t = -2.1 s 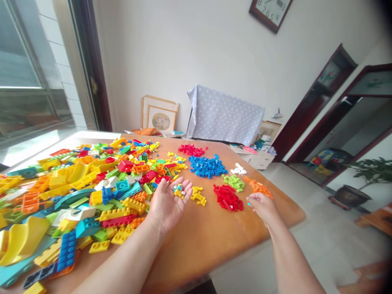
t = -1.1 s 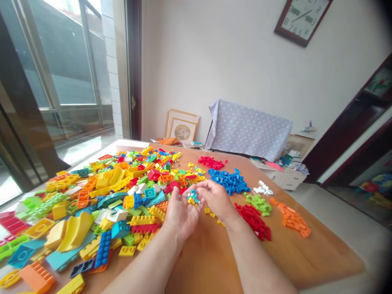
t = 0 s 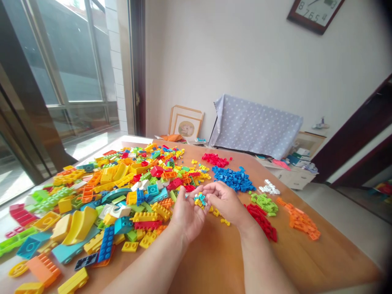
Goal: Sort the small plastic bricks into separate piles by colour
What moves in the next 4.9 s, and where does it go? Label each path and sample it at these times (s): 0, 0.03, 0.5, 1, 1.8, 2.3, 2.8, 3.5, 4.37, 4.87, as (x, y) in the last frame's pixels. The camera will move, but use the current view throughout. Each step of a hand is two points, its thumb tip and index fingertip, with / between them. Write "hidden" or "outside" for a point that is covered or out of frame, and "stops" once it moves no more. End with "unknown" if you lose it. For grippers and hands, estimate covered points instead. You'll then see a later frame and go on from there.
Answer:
handful of small, mostly yellow bricks: (200, 200) (200, 200) (202, 202) (201, 206) (205, 204) stops
left hand: (187, 187)/(202, 185) (186, 187)/(202, 185) (185, 187)/(204, 186) (190, 189)/(202, 191) (205, 196)/(206, 191) (194, 188)/(208, 190) (190, 186)/(207, 189) (190, 187)/(206, 189) (189, 188)/(205, 190) (193, 189)/(207, 192)
right hand: (209, 196)/(204, 191) (209, 199)/(203, 192) (207, 203)/(203, 199) (202, 200)/(204, 203) (274, 179)/(279, 180) (277, 184)/(279, 183) (237, 192)/(233, 187) (213, 207)/(212, 207) (209, 205)/(210, 203) (212, 205)/(214, 206)

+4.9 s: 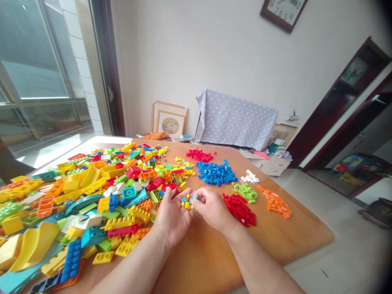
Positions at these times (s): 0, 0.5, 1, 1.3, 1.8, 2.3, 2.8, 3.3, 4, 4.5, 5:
handful of small, mostly yellow bricks: (187, 203) (188, 205) (187, 205) (190, 205) (190, 205) (191, 204) (194, 208) stops
small turquoise bricks: (195, 198) (204, 191) (213, 189) (260, 201) (270, 215) (267, 217) stops
left hand: (173, 188)/(187, 189) (175, 188)/(189, 190) (176, 189)/(191, 191) (178, 189)/(193, 191) (180, 188)/(194, 190) (179, 188)/(194, 190) (181, 189)/(197, 191) (186, 191)/(203, 195) (182, 189)/(197, 190) stops
right hand: (193, 202)/(195, 203) (206, 190)/(208, 191) (216, 189)/(217, 190) (260, 199)/(262, 201) (272, 219)/(270, 216) (271, 219)/(270, 216) (233, 209)/(229, 207) (198, 209)/(194, 207) (273, 224)/(271, 225) (232, 214)/(228, 211) (202, 212)/(200, 211)

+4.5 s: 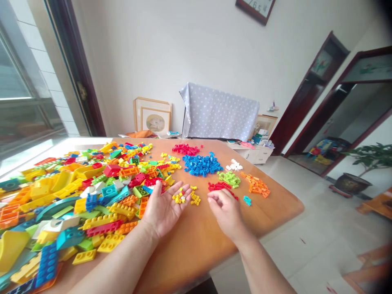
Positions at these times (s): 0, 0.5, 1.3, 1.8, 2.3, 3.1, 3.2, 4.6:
left hand: (164, 182)/(181, 182) (164, 182)/(181, 183) (160, 183)/(179, 182) (159, 183)/(176, 184) (155, 179)/(174, 180) (158, 181)/(177, 179) (159, 182)/(177, 179) (154, 180)/(164, 182)
right hand: (213, 199)/(210, 197) (186, 201)/(184, 200) (184, 201)/(181, 199) (194, 189)/(197, 188) (209, 180)/(209, 179) (188, 194)/(184, 192) (188, 194)/(184, 191) (221, 178)/(219, 178)

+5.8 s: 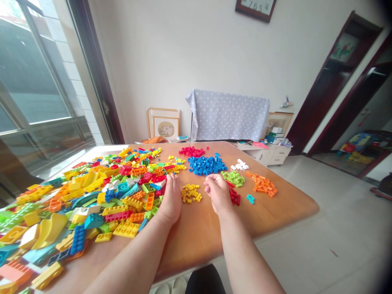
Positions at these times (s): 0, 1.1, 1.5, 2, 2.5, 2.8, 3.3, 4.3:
right hand: (207, 178)/(208, 179) (203, 181)/(204, 181) (202, 181)/(204, 181) (203, 179)/(205, 179) (203, 180)/(204, 180) (212, 166)/(214, 168) (233, 160)/(237, 161) (167, 153)/(166, 152)

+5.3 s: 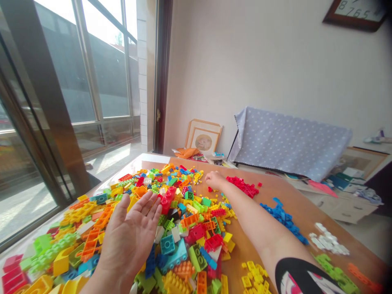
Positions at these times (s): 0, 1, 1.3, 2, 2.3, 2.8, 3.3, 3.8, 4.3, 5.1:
left hand: (133, 197)/(150, 191) (134, 198)/(150, 192) (134, 197)/(151, 193) (134, 197)/(151, 194) (134, 197)/(152, 194) (133, 197)/(151, 194) (144, 199)/(159, 191) (150, 203)/(160, 194) (144, 201)/(157, 194) (144, 200)/(156, 193)
right hand: (208, 185)/(208, 187) (199, 185)/(197, 183) (195, 184)/(198, 184) (199, 186)/(199, 185) (199, 188)/(198, 186) (197, 191)/(197, 188) (185, 186)/(185, 184) (183, 186)/(180, 184) (204, 201)/(205, 199) (209, 187)/(207, 186)

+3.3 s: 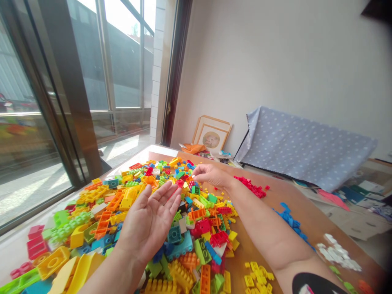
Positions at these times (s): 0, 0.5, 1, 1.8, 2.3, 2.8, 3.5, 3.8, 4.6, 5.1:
handful of tiny mixed-colour bricks: hidden (169, 202) (166, 201) (165, 201) (164, 202) (166, 202) (170, 204) (184, 215) (203, 232) (245, 283)
left hand: (156, 187)/(169, 182) (160, 192)/(169, 185) (155, 189)/(167, 184) (155, 188)/(166, 183) (157, 189)/(167, 185) (158, 188)/(169, 185) (157, 187)/(172, 183) (171, 194)/(188, 192) (188, 205)/(208, 206) (224, 244)/(246, 245)
right hand: (194, 180)/(194, 177) (191, 179)/(189, 177) (209, 197)/(211, 195) (215, 183)/(214, 182) (221, 192)/(224, 192) (214, 190)/(215, 190) (209, 188)/(211, 190) (201, 208)/(201, 208) outside outside

